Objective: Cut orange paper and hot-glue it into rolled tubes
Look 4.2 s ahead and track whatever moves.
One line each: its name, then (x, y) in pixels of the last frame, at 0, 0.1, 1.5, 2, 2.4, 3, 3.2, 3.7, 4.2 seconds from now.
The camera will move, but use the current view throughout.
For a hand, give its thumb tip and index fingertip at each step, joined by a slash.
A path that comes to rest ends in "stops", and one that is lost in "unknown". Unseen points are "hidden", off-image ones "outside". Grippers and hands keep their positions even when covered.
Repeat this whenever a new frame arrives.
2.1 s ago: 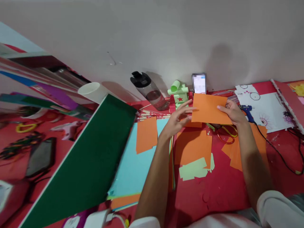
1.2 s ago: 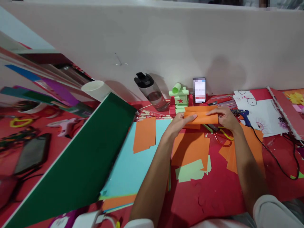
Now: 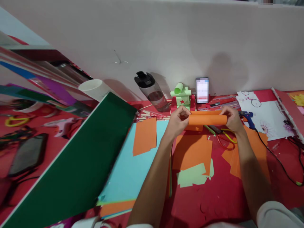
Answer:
orange paper sheet: (208, 118) (209, 118) (215, 116) (214, 117) (213, 118) (207, 117) (204, 116) (199, 114) (200, 115)
left hand: (196, 118)/(189, 115) (197, 118)/(190, 111) (198, 112)/(196, 118) (198, 113)/(196, 120) (196, 118)/(197, 120) (193, 117)/(195, 118) (190, 116)/(193, 115) (189, 118)/(189, 115) (190, 119)/(189, 117)
right hand: (214, 121)/(221, 116) (216, 119)/(222, 112) (221, 116)/(222, 114) (221, 118)/(221, 115) (220, 119)/(220, 116) (216, 117)/(216, 115) (218, 115)/(217, 112) (219, 111)/(217, 109) (218, 112)/(217, 112)

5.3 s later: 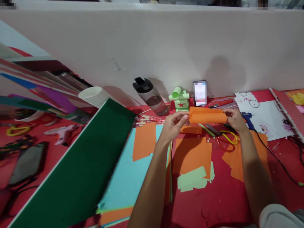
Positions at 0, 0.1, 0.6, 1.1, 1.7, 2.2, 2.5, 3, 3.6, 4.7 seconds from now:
orange paper sheet: (208, 116) (209, 116) (208, 117) (207, 118) (209, 118) (208, 118) (208, 119) (206, 121) (205, 120) (203, 123)
left hand: (190, 116)/(191, 116) (189, 115)/(191, 116) (193, 118)/(193, 118) (190, 121)/(189, 117) (192, 119)/(190, 116) (190, 118)/(190, 119) (189, 122)/(189, 120) (196, 124)/(197, 126) (190, 123)/(193, 123) (196, 125)/(196, 124)
right hand: (218, 117)/(219, 116) (218, 118)/(221, 116) (218, 118)/(220, 117) (218, 120)/(219, 118) (217, 121)/(219, 119) (218, 122)/(220, 120) (218, 121)/(220, 120) (218, 121)/(219, 120) (220, 116)/(218, 118) (245, 111)/(245, 111)

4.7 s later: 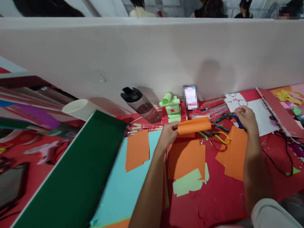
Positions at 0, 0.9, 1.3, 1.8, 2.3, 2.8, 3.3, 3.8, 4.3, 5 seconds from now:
orange paper sheet: (194, 126) (194, 121) (198, 124) (203, 130) (204, 133) (204, 134) (204, 134) (204, 132) (202, 131) (199, 129)
blue hot glue gun: (236, 117) (238, 111) (236, 99) (220, 117) (209, 123) (208, 125) (208, 123) (208, 125) (210, 123) (213, 120)
left hand: (188, 129)/(188, 128) (181, 128)/(183, 126) (183, 131)/(183, 112) (189, 133)/(190, 116) (191, 134)/(193, 116) (191, 134)/(193, 116) (191, 134)/(193, 116) (190, 133)/(192, 116) (184, 134)/(191, 116) (182, 132)/(186, 115)
right hand: (234, 111)/(234, 111) (239, 115)/(242, 115) (235, 107)/(237, 102) (215, 123)/(215, 120) (204, 128)/(210, 127) (203, 130)/(208, 128) (203, 127)/(208, 126) (203, 129)/(211, 127) (205, 127)/(214, 126) (208, 125)/(217, 124)

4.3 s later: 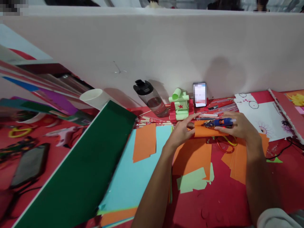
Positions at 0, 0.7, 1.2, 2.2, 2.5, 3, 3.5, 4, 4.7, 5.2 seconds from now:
orange paper sheet: (210, 130) (207, 128) (205, 125) (204, 125) (203, 124) (203, 125) (205, 125) (210, 127) (211, 130) (211, 130)
blue hot glue gun: (221, 123) (224, 120) (229, 118) (231, 117) (234, 116) (235, 115) (233, 115) (226, 117) (219, 120) (220, 119)
left hand: (192, 131)/(200, 114) (190, 130)/(195, 112) (190, 128)/(193, 112) (190, 128)/(192, 112) (189, 128)/(191, 112) (189, 128)/(191, 112) (191, 128)/(193, 113) (194, 129)/(198, 114) (194, 132)/(201, 115) (194, 131)/(201, 115)
right hand: (215, 127)/(223, 126) (217, 124)/(227, 124) (223, 122)/(231, 122) (224, 121)/(232, 121) (227, 119)/(234, 120) (228, 117)/(236, 118) (227, 117)/(233, 118) (219, 121)/(228, 121) (212, 123)/(222, 122) (213, 123)/(219, 120)

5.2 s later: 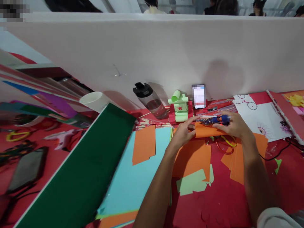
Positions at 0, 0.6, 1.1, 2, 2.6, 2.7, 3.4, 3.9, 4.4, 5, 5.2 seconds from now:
orange paper sheet: (210, 131) (209, 129) (208, 129) (207, 128) (207, 128) (207, 128) (206, 126) (206, 127) (206, 128) (210, 130) (208, 127)
blue hot glue gun: (219, 120) (220, 121) (223, 119) (229, 118) (229, 117) (227, 118) (231, 117) (232, 116) (228, 118) (219, 119) (237, 112)
left hand: (193, 133)/(200, 117) (193, 131)/(197, 115) (193, 130)/(196, 115) (191, 131)/(195, 115) (191, 131)/(196, 115) (191, 131)/(195, 115) (191, 130)/(194, 114) (192, 130)/(194, 114) (191, 131)/(195, 115) (196, 131)/(198, 115) (194, 131)/(196, 114)
right hand: (212, 125)/(218, 121) (213, 125)/(222, 123) (216, 123)/(226, 123) (224, 122)/(229, 122) (222, 120)/(229, 121) (221, 121)/(229, 121) (225, 119)/(230, 120) (227, 119)/(230, 119) (222, 120)/(228, 121) (213, 123)/(219, 123) (230, 116)/(230, 117)

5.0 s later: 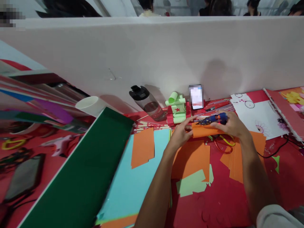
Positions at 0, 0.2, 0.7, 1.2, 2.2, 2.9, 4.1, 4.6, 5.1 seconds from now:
orange paper sheet: (208, 130) (207, 127) (203, 126) (201, 126) (200, 124) (200, 124) (206, 128) (207, 128) (204, 124)
blue hot glue gun: (216, 119) (234, 112) (244, 105) (242, 116) (245, 118) stops
left hand: (194, 132)/(196, 116) (192, 131)/(194, 115) (189, 131)/(190, 114) (189, 131)/(189, 115) (189, 128)/(187, 114) (189, 129)/(187, 113) (192, 131)/(194, 116) (194, 129)/(196, 127) (193, 128)/(194, 125)
right hand: (210, 123)/(217, 123) (227, 115)/(228, 116) (235, 116)/(237, 115) (240, 122)/(243, 121) (220, 124)/(217, 110) (219, 119)/(219, 120) (214, 132)/(207, 112) (213, 130)/(206, 114) (218, 122)/(218, 120)

